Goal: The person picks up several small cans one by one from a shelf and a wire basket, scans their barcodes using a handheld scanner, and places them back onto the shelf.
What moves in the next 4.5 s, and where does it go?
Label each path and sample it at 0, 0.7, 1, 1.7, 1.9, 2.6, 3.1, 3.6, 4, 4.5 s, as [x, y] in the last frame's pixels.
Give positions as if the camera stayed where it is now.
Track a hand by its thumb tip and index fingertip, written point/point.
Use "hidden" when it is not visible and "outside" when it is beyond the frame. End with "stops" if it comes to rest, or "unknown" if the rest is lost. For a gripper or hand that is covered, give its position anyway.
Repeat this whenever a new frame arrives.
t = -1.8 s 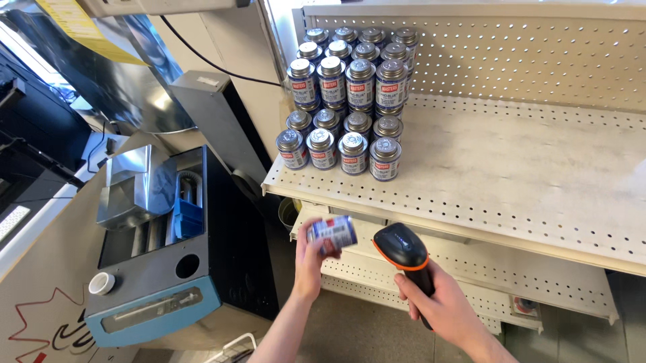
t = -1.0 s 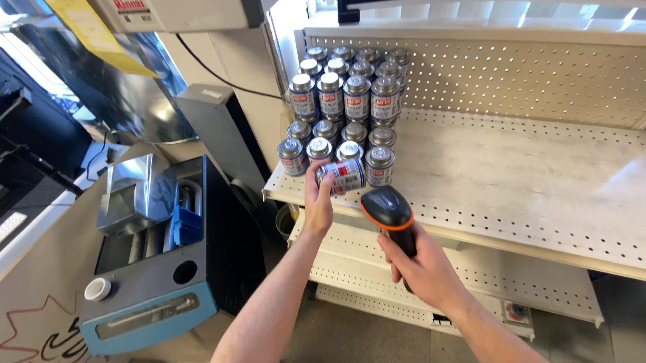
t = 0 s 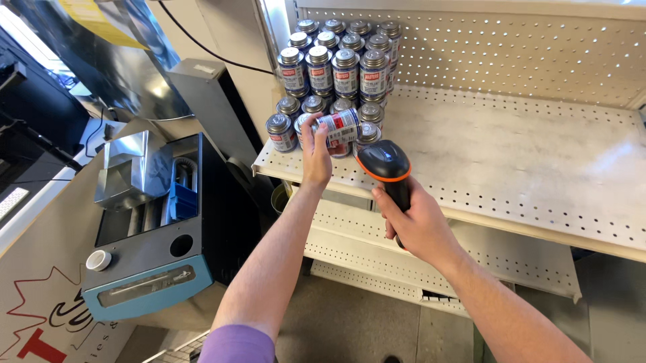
black and orange barcode scanner: [388, 171] [378, 170] [377, 169] [394, 167] [397, 171] [371, 182] [363, 172] [359, 172] [355, 204] [296, 285]
small metal can with blue-white label: [337, 128] [337, 128] [338, 128] [337, 138] [324, 165] [264, 95] [281, 88] stops
left hand: [321, 122]/[320, 111] [321, 125]/[319, 112] [322, 126]/[320, 114] [321, 135]/[316, 124] [303, 160]/[307, 153] [278, 94]/[251, 79] [294, 89]/[274, 74] [288, 104]/[253, 92] [284, 275]/[258, 267] outside
right hand: [379, 193]/[382, 196] [369, 192]/[374, 195] [367, 191]/[372, 196] [386, 190]/[391, 193] [387, 191]/[391, 194] [362, 199]/[365, 204] [353, 188]/[357, 194] [351, 190]/[356, 196] [349, 222]/[352, 222] [302, 299]/[309, 303]

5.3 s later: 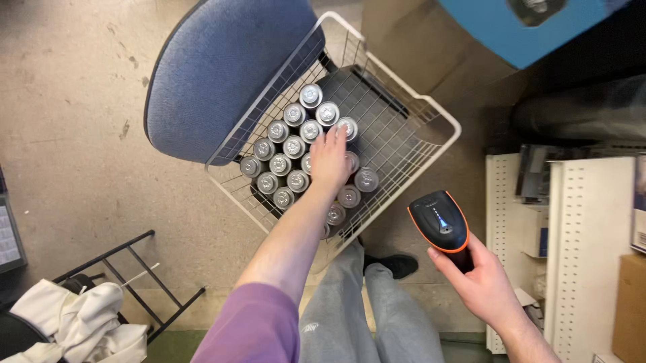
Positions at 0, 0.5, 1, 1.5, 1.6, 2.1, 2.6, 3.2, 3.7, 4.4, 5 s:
black and orange barcode scanner: [442, 228] [408, 204] [451, 220] outside outside outside hidden hidden hidden hidden hidden
small metal can with blue-white label: [346, 129] [345, 125] [381, 139] [513, 311] [540, 343] outside outside hidden hidden hidden hidden
left hand: [343, 158]/[340, 127] [345, 131]/[349, 112] [389, 155]/[372, 123] [499, 297]/[499, 273] [526, 306]/[533, 300] outside unknown
right hand: [432, 252]/[432, 239] [400, 225]/[402, 207] [436, 245]/[438, 231] outside outside outside unknown

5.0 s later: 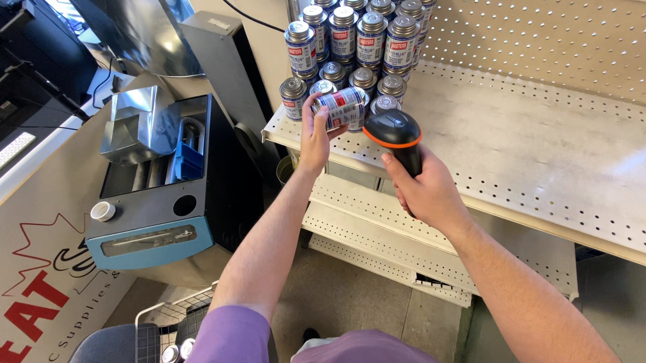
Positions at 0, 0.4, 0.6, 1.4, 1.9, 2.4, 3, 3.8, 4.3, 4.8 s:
black and orange barcode scanner: [397, 139] [398, 137] [400, 149] [391, 167] [396, 168] [404, 175] [325, 224] [242, 321] [234, 332] [232, 328]
small metal can with blue-white label: [339, 109] [330, 113] [319, 108] [331, 57] [333, 54] [329, 44] stops
left hand: [322, 107]/[317, 92] [313, 109]/[310, 97] [313, 105]/[297, 90] [341, 62]/[332, 37] [342, 65]/[334, 31] [321, 163]/[313, 141] outside outside [201, 346]/[173, 346] [203, 347]/[183, 345]
right hand: [384, 157]/[394, 175] [386, 156]/[396, 175] [390, 166]/[399, 181] [378, 183]/[388, 193] [384, 185]/[396, 196] [393, 192]/[402, 201] [325, 244]/[328, 243] [247, 337]/[247, 330] [236, 347]/[236, 340] [231, 342]/[231, 335]

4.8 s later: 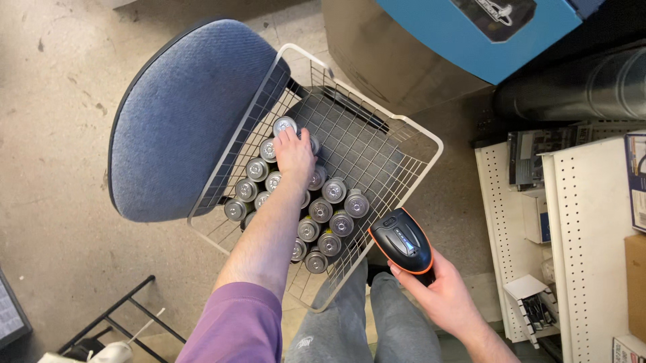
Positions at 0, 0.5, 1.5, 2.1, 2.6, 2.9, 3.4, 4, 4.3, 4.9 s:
black and orange barcode scanner: [405, 246] [437, 261] outside hidden hidden hidden hidden hidden hidden hidden
small metal can with blue-white label: [309, 146] [334, 164] outside hidden hidden hidden hidden hidden hidden hidden
left hand: [317, 158]/[300, 133] [343, 179]/[321, 152] outside unknown
right hand: [394, 270]/[394, 249] [424, 286]/[424, 267] outside unknown

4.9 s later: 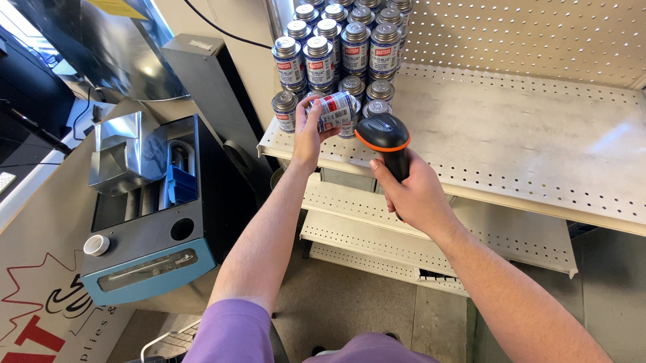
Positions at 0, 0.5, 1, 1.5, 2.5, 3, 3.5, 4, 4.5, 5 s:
black and orange barcode scanner: [386, 142] [397, 139] [414, 136] [431, 136] [334, 202] [244, 307] [226, 343] [234, 346] [235, 332] [279, 294]
small metal can with blue-white label: [332, 111] [332, 102] [353, 57] [357, 68] [351, 65] stops
small metal can with blue-white label: outside outside outside outside outside outside outside outside outside [238, 356]
left hand: [316, 101]/[316, 95] [328, 97]/[315, 86] [367, 54]/[348, 31] [372, 70]/[353, 46] outside outside outside outside outside [243, 350]/[232, 361]
right hand: [374, 164]/[380, 171] [387, 161]/[392, 161] [400, 153]/[404, 158] [417, 152]/[420, 157] [335, 220]/[336, 222] [248, 323]/[255, 325] [232, 360]/[234, 354] [240, 361]/[239, 356] [240, 347]/[239, 344] [282, 308]/[284, 306]

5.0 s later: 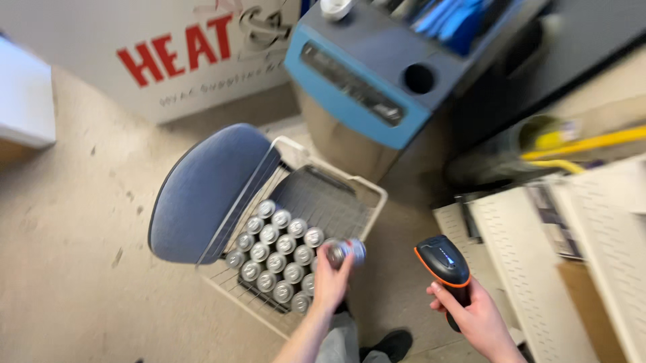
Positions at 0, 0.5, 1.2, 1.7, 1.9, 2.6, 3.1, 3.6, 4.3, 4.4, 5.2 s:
black and orange barcode scanner: [445, 268] outside outside outside outside hidden hidden hidden hidden hidden hidden
small metal can with blue-white label: [345, 253] [500, 352] outside outside outside outside outside outside outside outside hidden
left hand: [354, 255]/[333, 243] [493, 355]/[479, 329] outside outside outside outside outside outside outside outside unknown
right hand: [437, 288]/[435, 282] outside outside outside outside unknown

